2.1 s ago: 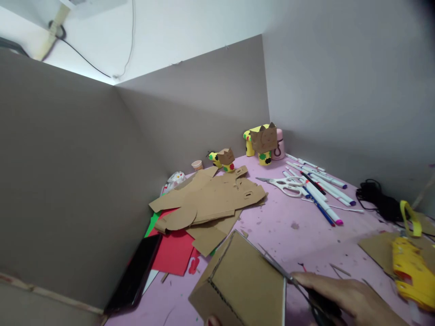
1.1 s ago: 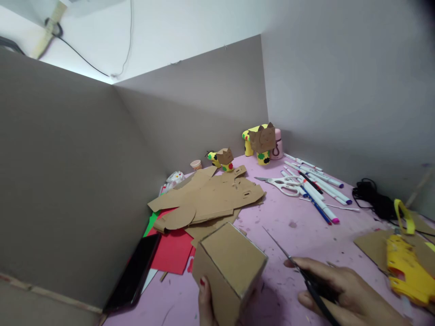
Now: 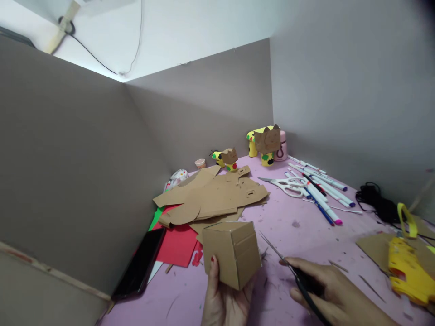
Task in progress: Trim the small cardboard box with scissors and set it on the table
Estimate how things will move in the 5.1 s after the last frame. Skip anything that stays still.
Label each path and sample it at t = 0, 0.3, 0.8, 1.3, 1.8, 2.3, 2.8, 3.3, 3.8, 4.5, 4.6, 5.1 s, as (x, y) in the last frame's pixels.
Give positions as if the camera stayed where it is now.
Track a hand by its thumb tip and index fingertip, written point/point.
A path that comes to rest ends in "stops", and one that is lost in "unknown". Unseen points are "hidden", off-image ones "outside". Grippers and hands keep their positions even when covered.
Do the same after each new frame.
small cardboard box: (231, 254) (228, 250) (238, 258) (265, 276) (229, 261) (235, 264) (235, 264) (237, 266) (233, 263) (237, 260) (239, 262) (243, 264)
black-handled scissors: (293, 271) (293, 272) (294, 260) (304, 276) (292, 267) (293, 268) (296, 268) (298, 270) (302, 268) (293, 269) (290, 276) (296, 255)
left hand: (215, 258)/(225, 245) (210, 256)/(235, 246) (229, 270)/(233, 243) (256, 298)/(246, 241) (212, 270)/(217, 248) (212, 270)/(214, 251) (214, 268)/(218, 256) (216, 274)/(222, 265) (215, 272)/(219, 258) (211, 253)/(255, 257) (212, 255)/(256, 259) (230, 269)/(240, 257)
right hand: (291, 292)/(285, 291) (286, 290)/(275, 280) (287, 284)/(275, 251) (301, 301)/(279, 241) (293, 293)/(277, 271) (292, 292)/(288, 284) (296, 288)/(294, 290) (298, 294)/(295, 294) (297, 288)/(284, 275) (289, 288)/(277, 276) (288, 304)/(273, 290) (288, 262)/(278, 249)

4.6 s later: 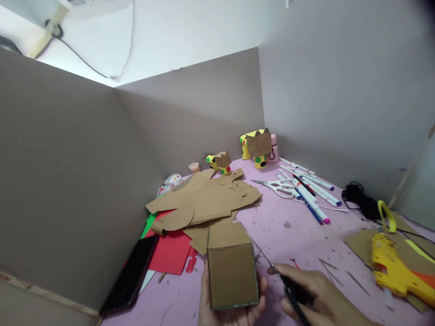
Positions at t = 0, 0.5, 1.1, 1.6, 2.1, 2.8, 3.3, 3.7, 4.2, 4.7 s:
small cardboard box: (232, 266) (236, 269) (268, 285) (272, 301) (258, 290) (256, 293) (252, 289) (251, 286) (225, 271) (231, 273)
black-handled scissors: (282, 278) (287, 256) (313, 275) (302, 294) (293, 263) (298, 274) (291, 268) (291, 267) (285, 272) (287, 276)
left hand: (205, 261)/(248, 262) (223, 275)/(234, 261) (267, 322)/(259, 268) outside/(248, 261) outside/(234, 250) outside/(236, 252) outside/(228, 246) (242, 315)/(226, 246) (203, 263)/(206, 256) (211, 275)/(219, 250)
right hand: (279, 306)/(266, 293) (280, 264)/(271, 251) (310, 312)/(285, 244) outside/(272, 270) (292, 282)/(277, 261) (296, 283)/(292, 282) (292, 282)/(279, 267) (291, 283)/(290, 283) (282, 294)/(279, 286) (279, 295)/(281, 294)

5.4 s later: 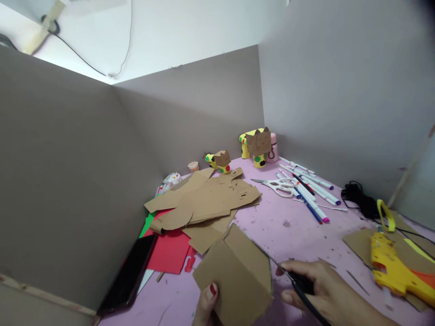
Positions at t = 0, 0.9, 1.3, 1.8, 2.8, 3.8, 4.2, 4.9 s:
small cardboard box: (235, 275) (250, 281) (251, 281) (233, 274) (234, 274) (221, 265) (184, 252) (149, 254)
black-handled scissors: (287, 274) (292, 278) (294, 279) (287, 274) (287, 274) (299, 251) (298, 242) (291, 226)
left hand: (214, 280)/(224, 256) (227, 283)/(231, 265) (228, 280)/(232, 262) (213, 277)/(220, 250) (214, 279)/(221, 253) (205, 268)/(204, 246) (180, 260)/(163, 246) (127, 266)/(149, 244)
right hand: (281, 296)/(282, 295) (287, 296)/(271, 288) (286, 294)/(274, 289) (281, 296)/(284, 294) (281, 295)/(282, 294) (284, 261)/(279, 250) (288, 253)/(287, 232) (288, 230)/(287, 219)

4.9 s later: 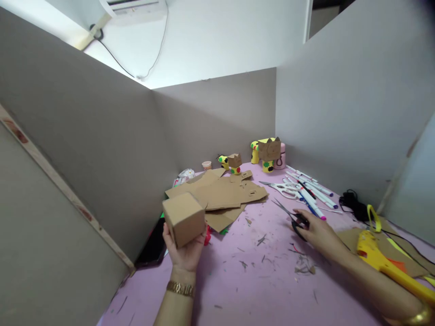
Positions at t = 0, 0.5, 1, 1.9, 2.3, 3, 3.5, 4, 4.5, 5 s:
small cardboard box: (184, 219) (185, 219) (177, 220) (177, 221) (177, 220) (177, 221) (173, 222) stops
black-handled scissors: (293, 217) (293, 200) (292, 206) stops
green paper leaf cutout: (224, 231) (224, 231) (224, 231) (224, 231) (224, 231) (224, 231) (216, 229) (215, 228) (214, 227) hidden
flat rectangular cardboard piece: (222, 220) (222, 220) (222, 220) (222, 220) (222, 220) (221, 209) (221, 214) (220, 214) (217, 212) (216, 213)
left hand: (170, 223)/(183, 213) (170, 222)/(180, 212) (161, 227)/(173, 215) (161, 227)/(173, 216) (161, 226)/(173, 215) (160, 227)/(171, 215) (158, 228)/(168, 218) stops
right hand: (291, 220)/(291, 213) (292, 197)/(293, 194) (216, 275)/(207, 253) (241, 236)/(240, 228) (244, 232)/(244, 227) (222, 213)/(223, 208) (218, 230)/(219, 225) (209, 230)/(211, 226) (215, 229)/(216, 224) (213, 230)/(214, 226)

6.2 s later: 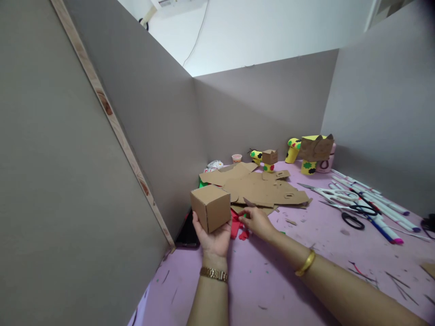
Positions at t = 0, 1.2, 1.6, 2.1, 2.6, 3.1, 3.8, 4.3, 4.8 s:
small cardboard box: (211, 207) (205, 208) (205, 208) (209, 207) (215, 207) (216, 205) (205, 208) (211, 207) (224, 204)
small red paper cutout: (244, 234) (239, 224) hidden hidden hidden hidden (234, 220) stops
left hand: (197, 211)/(206, 203) (191, 214)/(198, 205) (191, 214)/(199, 205) (194, 212)/(203, 203) (201, 210)/(210, 201) (202, 208)/(210, 200) (190, 212)/(199, 201) (197, 210)/(205, 201) (210, 205)/(218, 198)
right hand: (237, 221)/(238, 217) (237, 224)/(238, 219) (228, 217)/(227, 211) (268, 229)/(265, 219) (250, 244)/(246, 236) (259, 231)/(256, 224) (239, 215)/(237, 210) (278, 215)/(274, 208) (285, 227)/(278, 218)

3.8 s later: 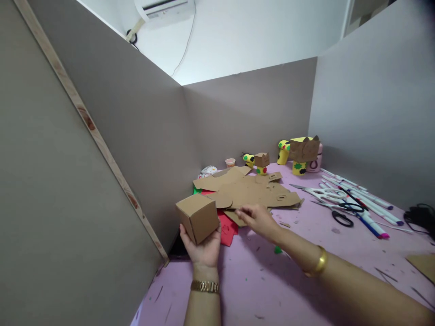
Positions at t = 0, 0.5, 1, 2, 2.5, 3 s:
small cardboard box: (198, 217) (204, 215) (218, 212) (302, 214) (293, 215) (316, 222)
left hand: (183, 222)/(192, 211) (189, 220)/(197, 211) (203, 214)/(211, 206) (292, 209)/(277, 192) (297, 248)/(286, 231) (307, 237)/(272, 209)
right hand: (232, 222)/(231, 216) (271, 219)/(268, 212) (279, 231)/(272, 222) (334, 219)/(330, 214) (298, 212)/(299, 198) (326, 209)/(299, 218)

